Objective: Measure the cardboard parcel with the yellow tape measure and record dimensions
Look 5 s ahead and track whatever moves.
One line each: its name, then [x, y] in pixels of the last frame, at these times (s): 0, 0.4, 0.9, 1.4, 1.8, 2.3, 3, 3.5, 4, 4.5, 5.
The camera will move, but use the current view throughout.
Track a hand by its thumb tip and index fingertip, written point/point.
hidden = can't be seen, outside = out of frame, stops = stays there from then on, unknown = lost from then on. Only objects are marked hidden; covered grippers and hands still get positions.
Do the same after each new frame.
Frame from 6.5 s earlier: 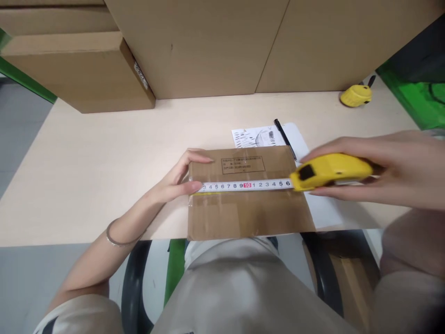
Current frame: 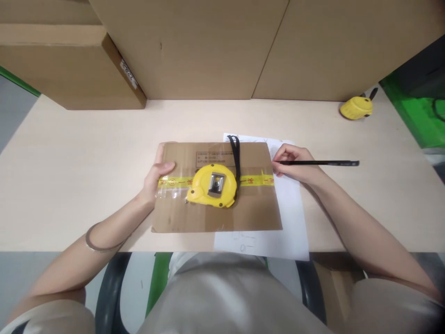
yellow tape measure: [213, 186] [213, 186] [213, 186] [213, 186] [213, 186] [213, 186] [213, 186] [213, 186] [207, 191] [165, 174] [299, 162]
black pen: [318, 163] [309, 156] [312, 152] [313, 155] [312, 154] [313, 153] [313, 155] [277, 146] [246, 144] stops
left hand: [174, 162]/[175, 147] [174, 161]/[175, 151] [174, 162]/[175, 152] [174, 162]/[175, 152] [174, 162]/[175, 152] [175, 163]/[175, 153] [176, 162]/[173, 155] [175, 163]/[173, 137] [148, 149]/[183, 160] [138, 144]/[168, 150] [177, 168]/[186, 158]
right hand: [264, 166]/[278, 163] [261, 168]/[274, 167] [263, 168]/[278, 167] [262, 167]/[277, 167] [261, 167]/[276, 167] [261, 167]/[276, 166] [260, 170]/[277, 167] [263, 162]/[286, 172] [203, 210]/[204, 174] [161, 185]/[144, 160] [279, 179]/[272, 153]

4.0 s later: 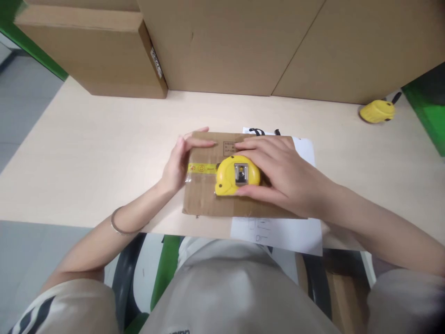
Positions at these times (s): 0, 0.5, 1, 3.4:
yellow tape measure: [238, 175] [199, 155] [330, 154] [279, 133]
left hand: [182, 132]/[210, 146] [171, 127]/[195, 137] [204, 154]/[212, 145] [262, 255]/[266, 219]
right hand: [235, 192]/[232, 160] [194, 166]/[179, 141] [307, 170]/[301, 145] [284, 150]/[257, 152]

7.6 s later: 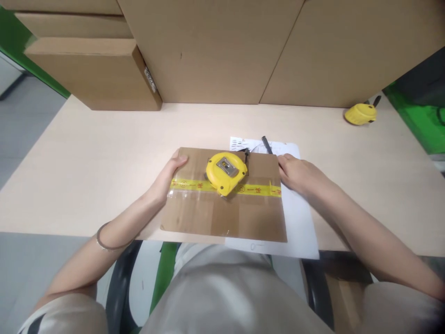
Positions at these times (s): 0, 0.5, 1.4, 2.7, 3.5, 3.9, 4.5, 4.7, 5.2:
black pen: [268, 147] [297, 134] [313, 151] [312, 154] [309, 154] [278, 141] [275, 134] stops
right hand: [271, 164]/[279, 171] [271, 149]/[282, 151] [263, 161]/[277, 158] [265, 164]/[278, 161] [262, 159]/[265, 159] [268, 154]/[284, 165] [232, 178]/[222, 150] [226, 188]/[217, 153] [227, 196]/[222, 158]

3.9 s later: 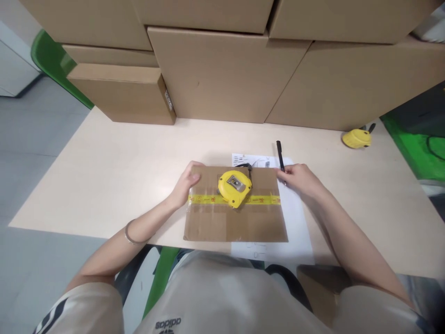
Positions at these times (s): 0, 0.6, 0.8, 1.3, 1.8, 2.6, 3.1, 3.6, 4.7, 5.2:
small cardboard parcel with yellow tape: [236, 204] [236, 203] [236, 203] [237, 202] [237, 202] [235, 203] [237, 203] [235, 214] [235, 203] [235, 211]
yellow tape measure: [235, 187] [235, 187] [234, 189] [242, 194] [200, 192] [307, 191] [249, 191] [279, 202] [259, 151] [299, 224]
black pen: [281, 160] [290, 172] stops
left hand: [201, 173]/[202, 171] [190, 171]/[206, 176] [187, 172]/[208, 178] [198, 186]/[210, 177] [173, 169]/[208, 178] [199, 190]/[210, 177] [193, 184]/[209, 177] [208, 283]/[224, 245] [239, 258]/[257, 242] [207, 236]/[208, 216]
right hand: [271, 171]/[285, 182] [241, 200]/[232, 171] [236, 208]/[227, 173] [237, 215]/[233, 180] [191, 207]/[197, 184] [292, 205]/[295, 190] [239, 211]/[241, 188] [269, 202]/[261, 186] [247, 155]/[251, 149] [288, 224]/[283, 218]

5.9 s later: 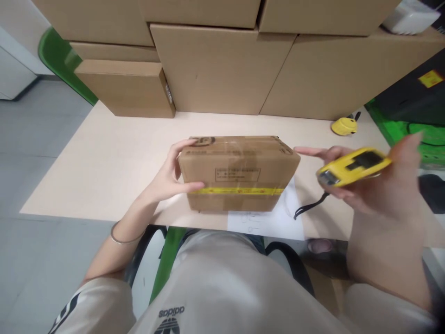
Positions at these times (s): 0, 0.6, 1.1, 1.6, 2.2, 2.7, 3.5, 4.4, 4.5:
small cardboard parcel with yellow tape: [238, 174] [240, 186] [242, 177] [241, 177] [237, 183] [236, 186] stops
yellow tape measure: [353, 168] [200, 148] [312, 161] [330, 168] [212, 126] [229, 178] stops
black pen: [278, 142] [278, 142] [278, 142] [278, 142] hidden hidden [310, 153] [302, 152] [302, 151]
left hand: [204, 190]/[195, 141] [199, 209]/[180, 153] [199, 208]/[198, 166] [198, 208]/[195, 165] [197, 177]/[189, 142] [205, 161]/[210, 157] [205, 162]/[209, 153] stops
right hand: [396, 127]/[325, 161] [187, 166]/[210, 154] [293, 174]/[299, 164] [314, 180]/[319, 169] [199, 144]/[203, 121] [244, 153]/[241, 147] [271, 150]/[279, 154] [265, 156]/[277, 156] [265, 157]/[277, 157]

